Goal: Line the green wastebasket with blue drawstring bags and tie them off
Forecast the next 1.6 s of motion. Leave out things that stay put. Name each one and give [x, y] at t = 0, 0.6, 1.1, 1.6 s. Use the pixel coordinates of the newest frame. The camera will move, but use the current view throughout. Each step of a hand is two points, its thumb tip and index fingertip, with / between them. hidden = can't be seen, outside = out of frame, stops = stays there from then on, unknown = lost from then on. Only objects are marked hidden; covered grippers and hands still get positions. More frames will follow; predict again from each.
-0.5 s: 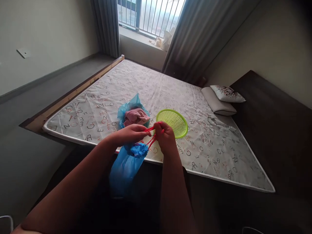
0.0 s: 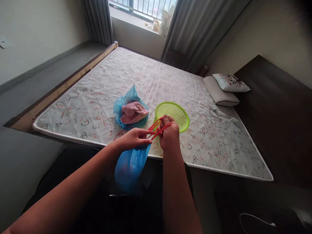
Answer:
left hand: [154, 142]/[156, 136] [143, 122]/[141, 126] [141, 125]/[139, 129] [143, 122]/[143, 124]
right hand: [164, 112]/[164, 119] [151, 128]/[155, 134] [142, 128]/[141, 125] [144, 121]/[141, 124]

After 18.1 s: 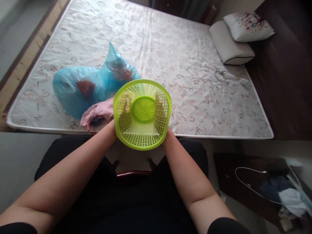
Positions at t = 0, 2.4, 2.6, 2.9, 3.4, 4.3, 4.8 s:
green plastic wastebasket: hidden [151, 116] [152, 116] [151, 117] [151, 117] [158, 104] [163, 103]
pink cloth: [98, 112] [98, 112] [98, 112] [98, 112] [98, 112] [105, 107] [85, 101]

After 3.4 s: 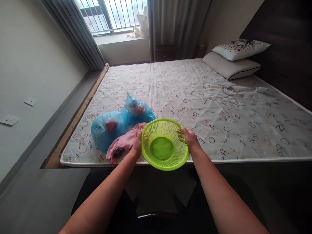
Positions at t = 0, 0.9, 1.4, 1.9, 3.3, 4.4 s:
green plastic wastebasket: [165, 144] [169, 131] [175, 130] [176, 131] stops
blue drawstring bag: [137, 111] [137, 111] [137, 111] [137, 111] [137, 111] [134, 129]
pink cloth: [125, 142] [126, 140] [112, 137] [99, 134] [101, 139] [101, 139]
left hand: [144, 129]/[149, 131] [143, 137]/[140, 131] unknown
right hand: [180, 126]/[179, 131] [188, 121]/[189, 125] [195, 123]/[194, 125] [197, 125]/[195, 127] unknown

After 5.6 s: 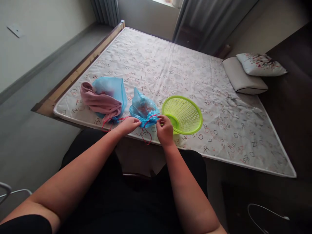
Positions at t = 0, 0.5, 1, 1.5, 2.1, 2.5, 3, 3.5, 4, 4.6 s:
left hand: [142, 124]/[139, 128] [147, 125]/[145, 125] [149, 126]/[146, 124] [149, 125]/[146, 125] [147, 123]/[146, 120] [147, 123]/[147, 123] [146, 124]/[145, 125] stops
right hand: [158, 120]/[156, 118] [151, 123]/[149, 121] [150, 122]/[152, 120] [150, 123]/[148, 123] [153, 121]/[152, 122] [149, 123]/[147, 122] [153, 122]/[152, 123] [150, 122]/[148, 121] [154, 121]/[152, 121] [155, 120]/[153, 117]

